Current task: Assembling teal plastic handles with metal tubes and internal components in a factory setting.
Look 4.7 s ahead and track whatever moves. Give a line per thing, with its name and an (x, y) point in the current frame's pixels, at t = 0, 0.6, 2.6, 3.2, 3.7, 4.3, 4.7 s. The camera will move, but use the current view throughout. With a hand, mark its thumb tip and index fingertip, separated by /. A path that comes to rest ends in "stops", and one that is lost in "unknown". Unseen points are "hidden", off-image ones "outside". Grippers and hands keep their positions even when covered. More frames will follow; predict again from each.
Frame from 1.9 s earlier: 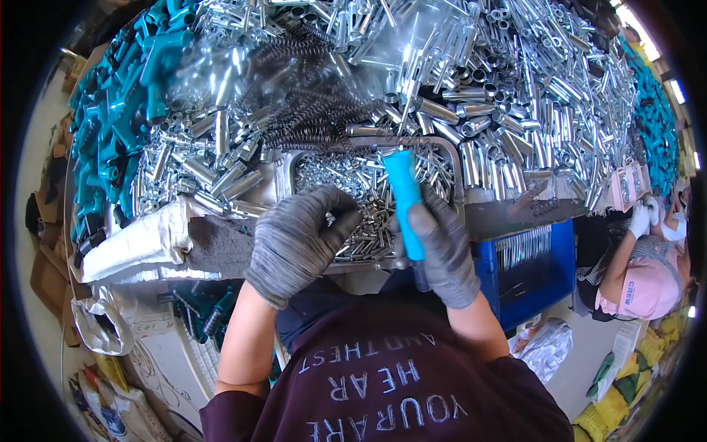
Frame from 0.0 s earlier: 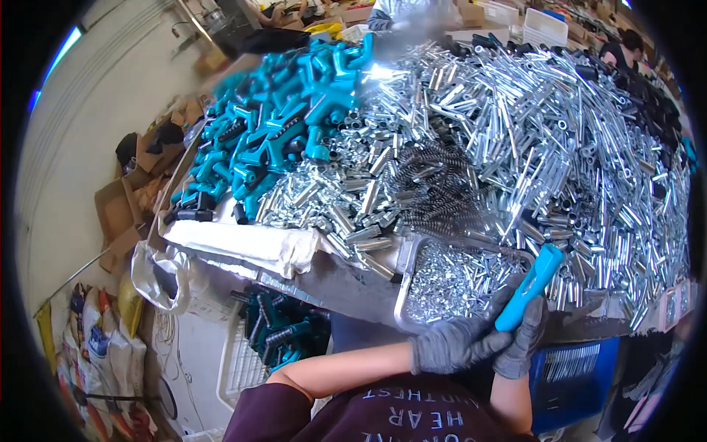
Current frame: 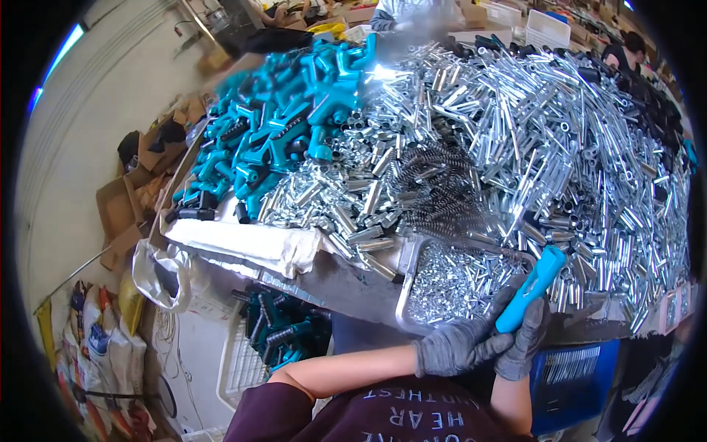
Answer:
teal cylindrical housing with metal barrel: (531, 290) (566, 306) (540, 302) (540, 298) (545, 296) (495, 312) (451, 335)
black rubber grip sleeve: hidden hidden hidden hidden (600, 91) (470, 270) (421, 264)
left hand: (507, 341)/(505, 323) (516, 285)/(506, 275) (249, 149)/(240, 133) (614, 87)/(605, 63) (601, 96)/(592, 90) (448, 273)/(459, 237) (406, 270)/(429, 242)
right hand: (544, 298)/(521, 281) (576, 305)/(557, 291) (547, 304)/(527, 300) (556, 305)/(528, 297) (560, 300)/(534, 286) (507, 318)/(479, 312) (460, 346)/(453, 336)

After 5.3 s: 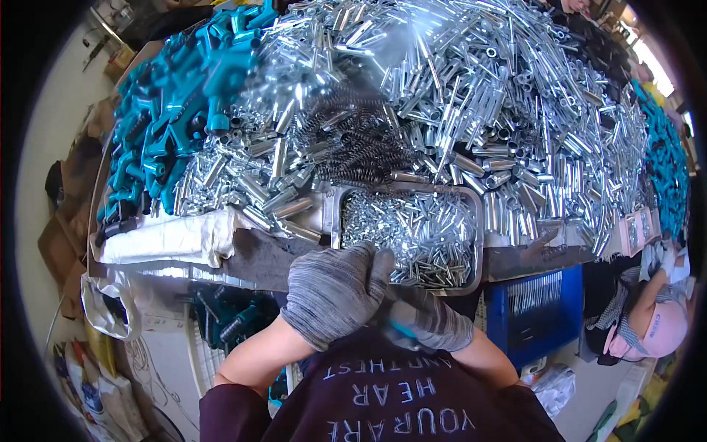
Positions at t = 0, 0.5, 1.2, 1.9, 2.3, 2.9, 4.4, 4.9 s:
teal cylindrical housing with metal barrel: (400, 327) (450, 273) (433, 256) (425, 254) (411, 260) (412, 279) (399, 298) (452, 288)
black rubber grip sleeve: (381, 276) (448, 242) (428, 243) (421, 246) (405, 251) (399, 263) (378, 284) (450, 245)
teal pistol-grip handle: (224, 84) (224, 84) (224, 84) (223, 88) (278, 135) (388, 155) (343, 206) (434, 157)
left hand: (392, 263)/(371, 268) (347, 171)/(342, 152) (385, 204)/(383, 187) (225, 134)/(216, 110) (266, 103)/(247, 49) (394, 179)/(365, 98) (387, 132)/(429, 141) (374, 139)/(354, 116)
right hand: (391, 308)/(368, 302) (451, 257)/(434, 247) (421, 262)/(424, 243) (411, 262)/(420, 239) (395, 269)/(403, 243) (389, 287)/(401, 255) (396, 316)/(380, 298) (472, 263)/(416, 258)

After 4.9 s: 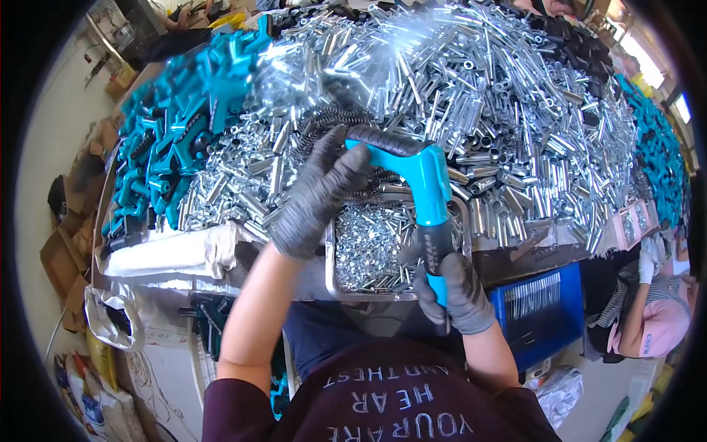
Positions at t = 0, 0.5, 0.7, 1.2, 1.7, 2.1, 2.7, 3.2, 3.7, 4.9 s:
teal cylindrical housing with metal barrel: (440, 285) (422, 290) (490, 258) (480, 273) (489, 277) (488, 274) (491, 282) (496, 275) (491, 273) (498, 265)
black rubber grip sleeve: (435, 245) (422, 264) (504, 230) (519, 275) (527, 283) (522, 280) (530, 281) (528, 274) (524, 269) (539, 248)
teal pistol-grip handle: (414, 166) (397, 173) (526, 162) (547, 267) (561, 282) (544, 268) (549, 259) (543, 267) (543, 265) (564, 234)
threaded metal nozzle: hidden hidden hidden hidden hidden (364, 220) (406, 277) (414, 274) (409, 274) (425, 289)
left hand: (362, 153)/(346, 134) (453, 198)/(447, 135) (336, 162)/(322, 134) (249, 156)/(247, 149) (250, 150)/(246, 152) (344, 221)/(354, 206) (408, 265)/(407, 287) (424, 292)/(430, 241) (414, 287)/(417, 255) (423, 294)/(410, 283)
right hand: (454, 259)/(406, 261) (387, 300)/(389, 290) (449, 272)/(451, 266) (469, 263)/(444, 253) (449, 265)/(426, 265) (450, 278)/(444, 254) (440, 293)/(448, 263) (462, 276)/(455, 261) (455, 271)/(466, 242) (490, 252)/(481, 247)

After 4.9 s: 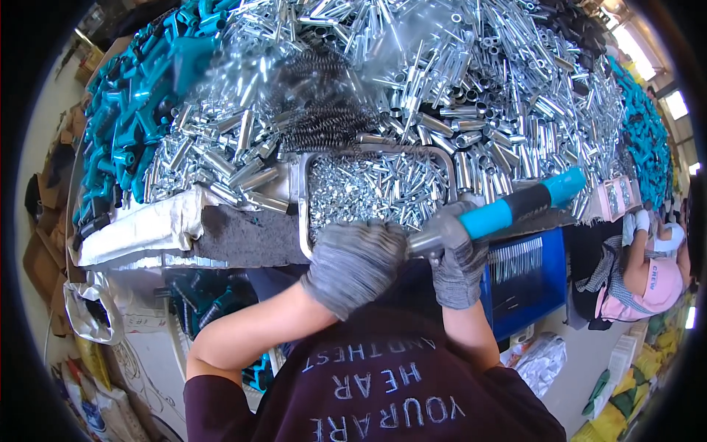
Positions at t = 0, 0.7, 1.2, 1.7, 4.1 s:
threaded metal nozzle: (407, 248) (407, 261) (400, 280) (399, 263) hidden
left hand: (405, 253)/(389, 242) (423, 273)/(397, 258) (431, 305)/(405, 321) (402, 279)/(385, 271) unknown
right hand: (476, 206)/(465, 201) (450, 227)/(474, 196) (448, 238)/(438, 230) (434, 236)/(438, 221) (374, 264)/(372, 236)

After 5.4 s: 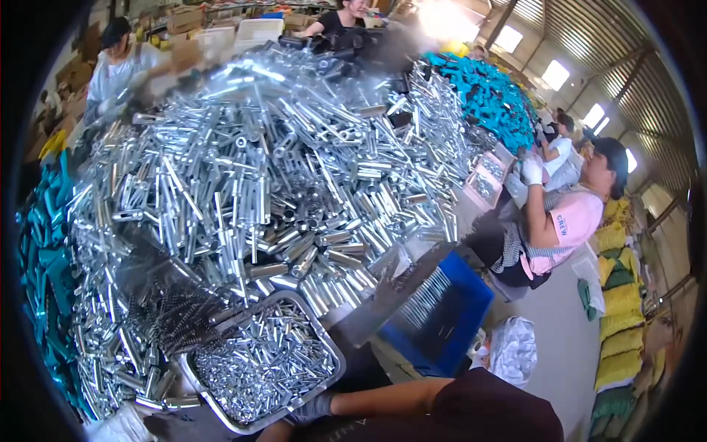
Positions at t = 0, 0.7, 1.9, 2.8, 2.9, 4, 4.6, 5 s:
slim silver metal tube: hidden hidden hidden hidden hidden (204, 248) (260, 417) (252, 393)
right hand: (320, 392)/(308, 372) (279, 402)/(269, 389) (281, 358)/(275, 365) (290, 379)/(295, 390) (254, 304)/(270, 293) (272, 275)/(270, 251) (269, 400)/(251, 387) (255, 371)/(249, 354)

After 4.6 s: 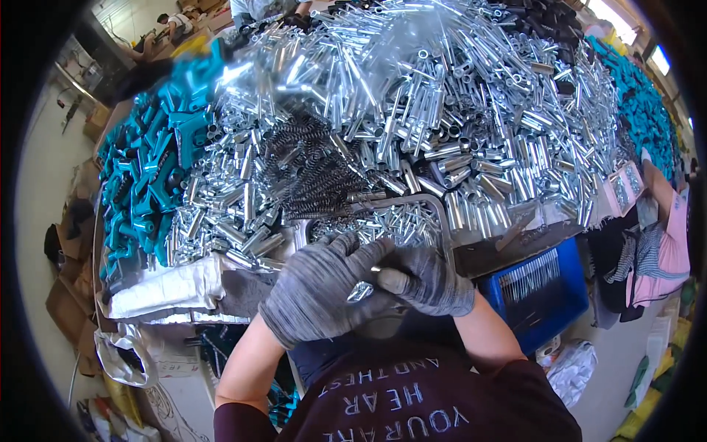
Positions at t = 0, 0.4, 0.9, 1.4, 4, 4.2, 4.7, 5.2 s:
slim silver metal tube: (361, 291) (364, 269) (324, 230) (374, 183) hidden hidden hidden hidden
left hand: (379, 293)/(382, 247) (371, 281)/(359, 248) (335, 241)/(324, 234) (396, 197)/(388, 195) (269, 258)/(280, 260) (254, 262)/(263, 253) (258, 261)/(272, 263) (259, 257)/(266, 260)
right hand: (379, 279)/(365, 264) (381, 247)/(381, 232) (399, 177)/(403, 174) (449, 177)/(442, 174) (535, 298)/(545, 293) (542, 293)/(551, 286) (550, 295)/(553, 293) (548, 299)/(553, 297)

